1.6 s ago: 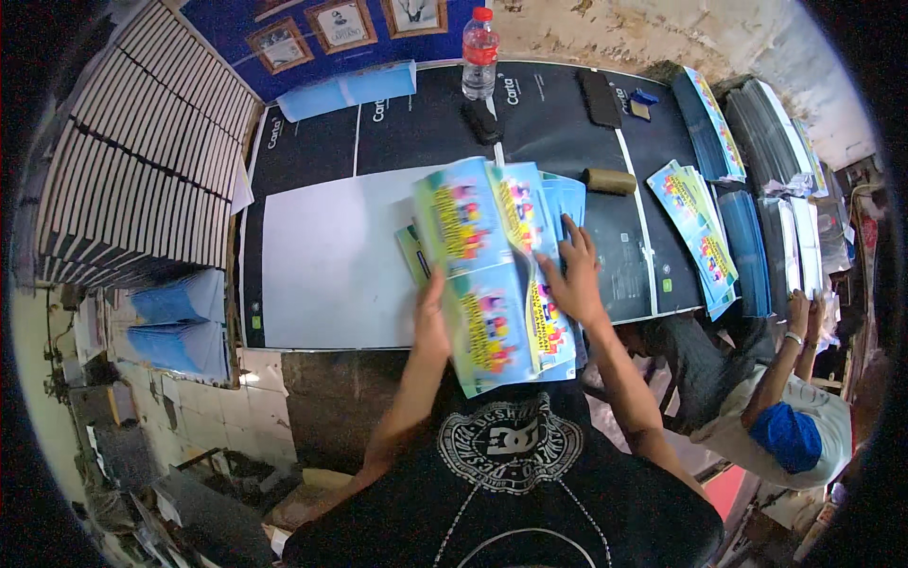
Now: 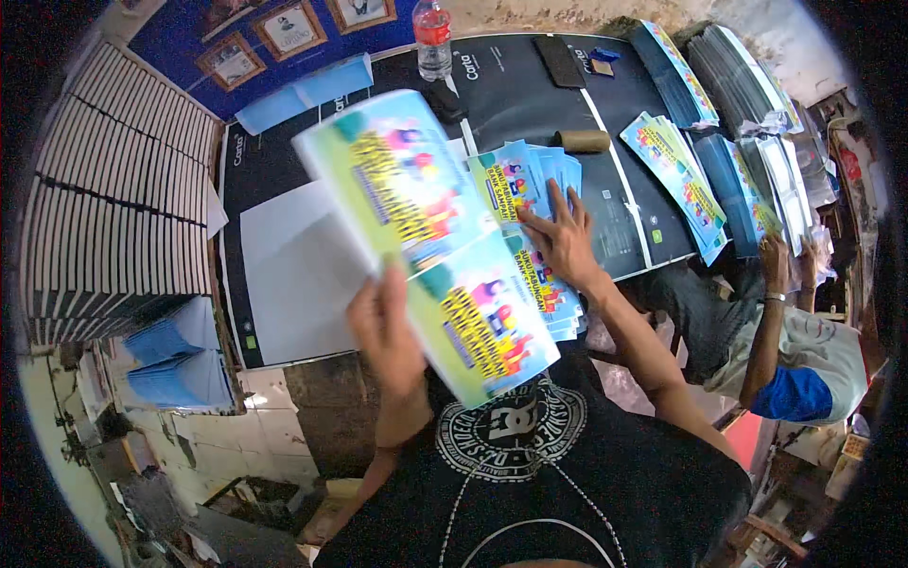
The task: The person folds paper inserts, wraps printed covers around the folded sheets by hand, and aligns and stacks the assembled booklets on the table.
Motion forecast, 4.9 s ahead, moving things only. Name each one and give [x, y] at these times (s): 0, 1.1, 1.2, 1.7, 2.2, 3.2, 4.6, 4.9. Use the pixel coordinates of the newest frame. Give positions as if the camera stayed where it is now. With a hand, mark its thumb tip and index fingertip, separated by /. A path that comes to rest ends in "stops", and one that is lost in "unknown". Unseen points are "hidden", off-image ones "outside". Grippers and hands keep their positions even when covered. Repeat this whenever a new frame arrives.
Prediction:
stack of blue and green printed booklets: [504, 263] [508, 250] stops
left hand: [385, 267]/[410, 274] [449, 235]/[473, 224] [432, 241]/[458, 230] [467, 232]/[479, 244] [462, 227]/[481, 219] [445, 233]/[448, 226] [475, 219]/[487, 214] [467, 218]/[481, 208]
right hand: [532, 233]/[523, 212] [528, 225]/[528, 215] [531, 229]/[535, 205] [535, 232]/[526, 209] [520, 229]/[528, 199] [527, 212]/[513, 202] [520, 215]/[528, 214] [516, 219]/[525, 211]

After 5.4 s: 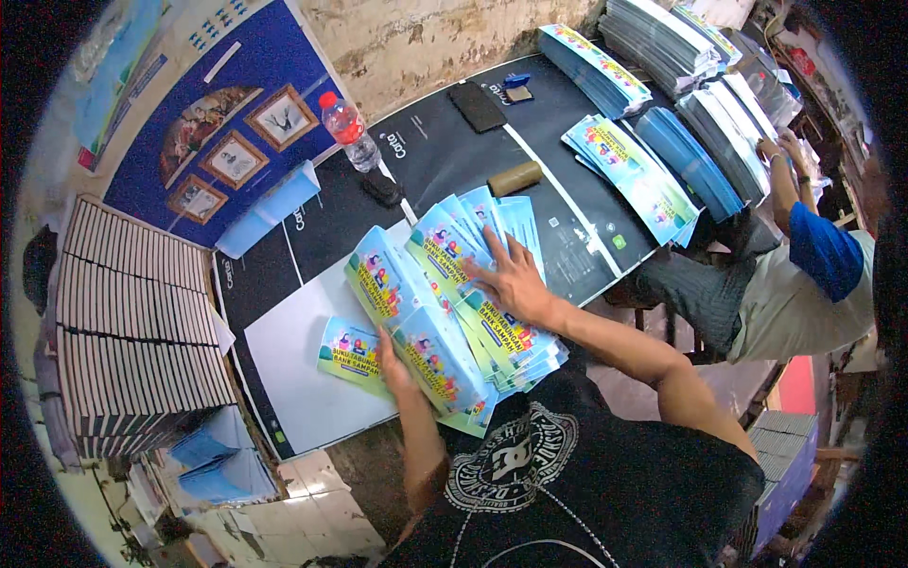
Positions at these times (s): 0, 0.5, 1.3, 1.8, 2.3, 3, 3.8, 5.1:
left hand: [382, 331]/[401, 313] [413, 295]/[433, 280] [412, 300]/[421, 292] [412, 293]/[429, 282] [374, 320]/[380, 305] [415, 305]/[427, 296] [405, 292]/[417, 290] [415, 294]/[438, 276]
right hand: [482, 286]/[466, 260] [468, 282]/[473, 268] [468, 273]/[459, 258] [461, 278]/[464, 263] [465, 289]/[456, 269] [474, 290]/[476, 263] [478, 275]/[467, 264] [472, 283]/[473, 262]

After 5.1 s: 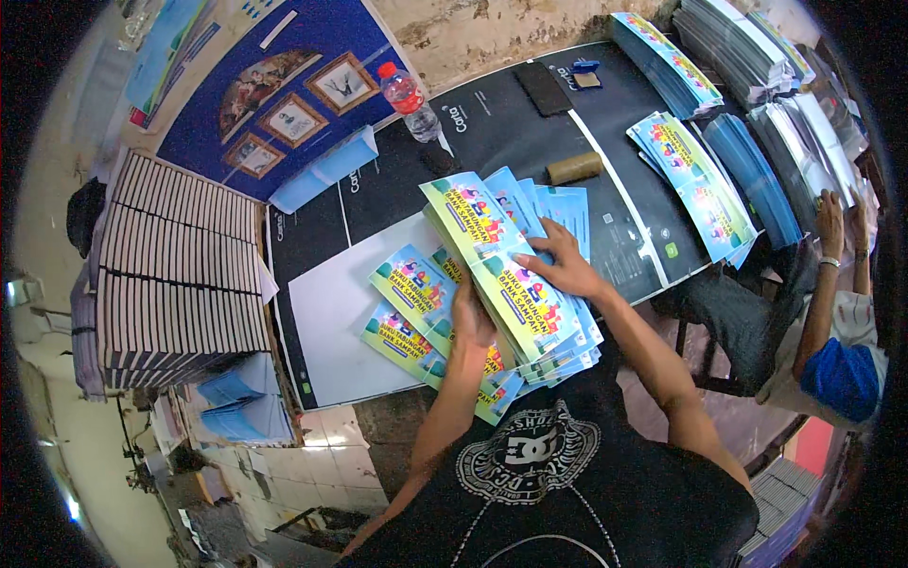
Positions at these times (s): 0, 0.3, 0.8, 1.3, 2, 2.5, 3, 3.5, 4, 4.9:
stack of blue and green printed booklets: [511, 281] [497, 282] [490, 286] [503, 280] [503, 285] [497, 285] [492, 290] [491, 289] [494, 291] [506, 287]
left hand: [461, 268]/[487, 253] [399, 303]/[419, 284] [396, 281]/[416, 273] [460, 268]/[477, 258] [456, 280]/[472, 275] [419, 294]/[432, 286] [439, 284]/[453, 279] [414, 302]/[428, 291] [444, 284]/[451, 276] [477, 295]/[450, 282]
right hand: [520, 265]/[525, 244] [517, 269]/[518, 224] [517, 276]/[504, 248] [514, 267]/[519, 250] [515, 271]/[522, 248] [518, 271]/[521, 248] [524, 269]/[508, 248] [518, 270]/[523, 238] [517, 256]/[512, 251] [522, 274]/[502, 244]

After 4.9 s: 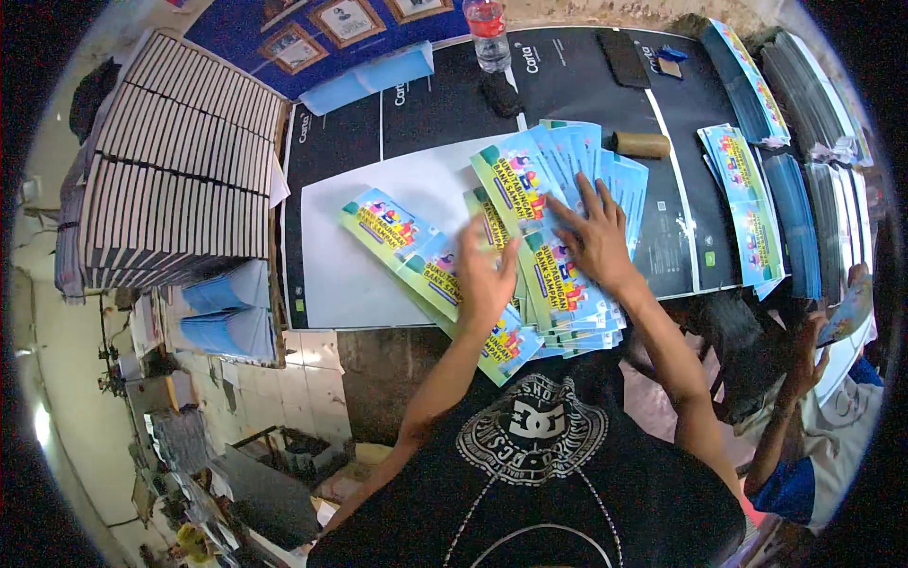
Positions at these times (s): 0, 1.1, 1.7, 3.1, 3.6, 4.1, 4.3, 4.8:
stack of blue and green printed booklets: [546, 241] [551, 239] [552, 241] [548, 232] [494, 229] [461, 205] [451, 220] [514, 224]
left hand: [517, 242]/[491, 221] [517, 213]/[506, 212] [478, 305]/[405, 297] [528, 257]/[483, 219] [491, 251]/[446, 227] [487, 233]/[440, 221] [518, 256]/[450, 225] [528, 257]/[479, 178]
right hand: [565, 233]/[554, 196] [572, 220]/[573, 194] [569, 229]/[567, 189] [600, 219]/[622, 204] [501, 241]/[544, 200] [490, 231]/[484, 158] [520, 246]/[453, 151] [531, 252]/[493, 161]

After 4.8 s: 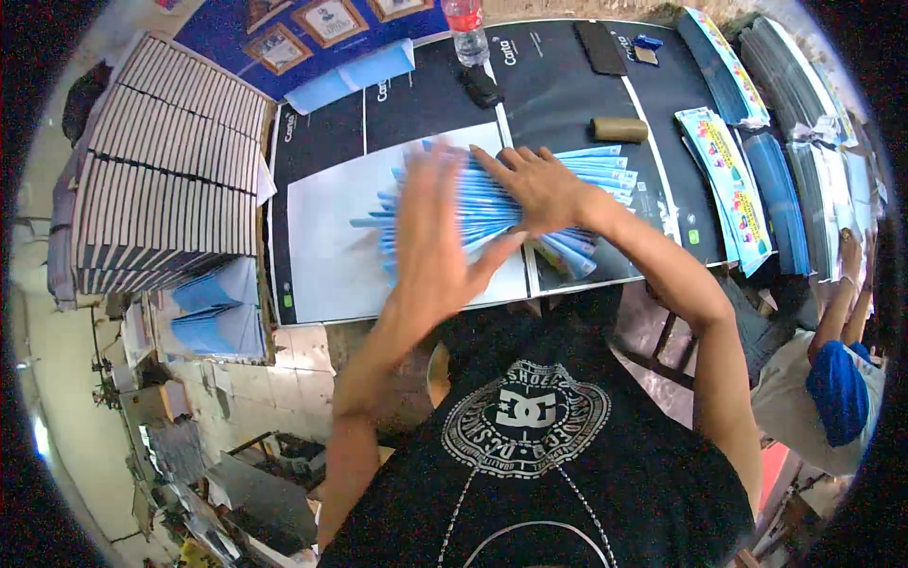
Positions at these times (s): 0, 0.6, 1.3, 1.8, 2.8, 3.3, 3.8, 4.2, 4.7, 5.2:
stack of blue and green printed booklets: [497, 206] [513, 208] [511, 208] [529, 223] [513, 227] [513, 216] [505, 222] [518, 214] [518, 215] [529, 217]
left hand: [510, 234]/[461, 157] [499, 252]/[483, 169] [507, 242]/[484, 164] [514, 248]/[502, 189] [514, 262]/[497, 181] [511, 241]/[501, 191] [509, 243]/[500, 208] [516, 236]/[510, 191] [509, 234]/[505, 194] [502, 241]/[497, 199]
right hand: [516, 236]/[476, 149] [527, 240]/[498, 166] [512, 233]/[515, 141] [549, 254]/[538, 172] [552, 271]/[528, 168] [546, 249]/[546, 177] [577, 237]/[572, 202] [562, 255]/[564, 159] [580, 228]/[591, 197] [601, 241]/[606, 220]

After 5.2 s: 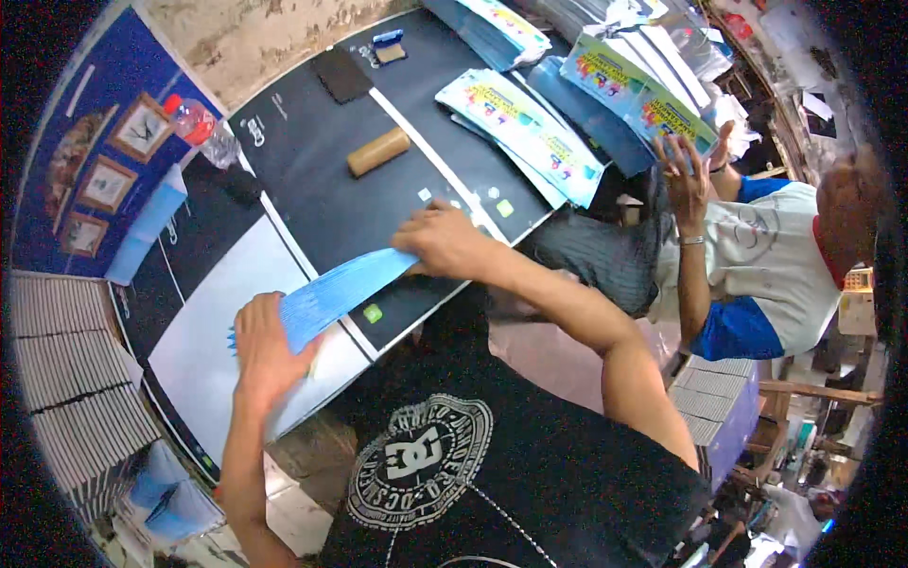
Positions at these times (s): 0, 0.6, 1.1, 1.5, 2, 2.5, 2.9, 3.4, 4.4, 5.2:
stack of blue and green printed booklets: [333, 295] [352, 300] [355, 296] [352, 300] [329, 267] [335, 278] [319, 269] [331, 300] [328, 310] [336, 286]
left hand: [322, 331]/[296, 298] [307, 345]/[294, 322] [303, 362]/[294, 328] [294, 354]/[272, 332] [288, 328]/[243, 312] [283, 313]/[247, 298] [275, 315]/[246, 303] [282, 345]/[243, 328] [280, 390]/[250, 377] [293, 372]/[262, 355]
right hand: [416, 272]/[408, 250] [426, 275]/[423, 251] [422, 277]/[415, 249] [442, 292]/[408, 223] [398, 266]/[413, 195] [419, 286]/[399, 203] [393, 264]/[383, 216] [411, 284]/[392, 228] [424, 291]/[408, 228] [422, 278]/[420, 228]

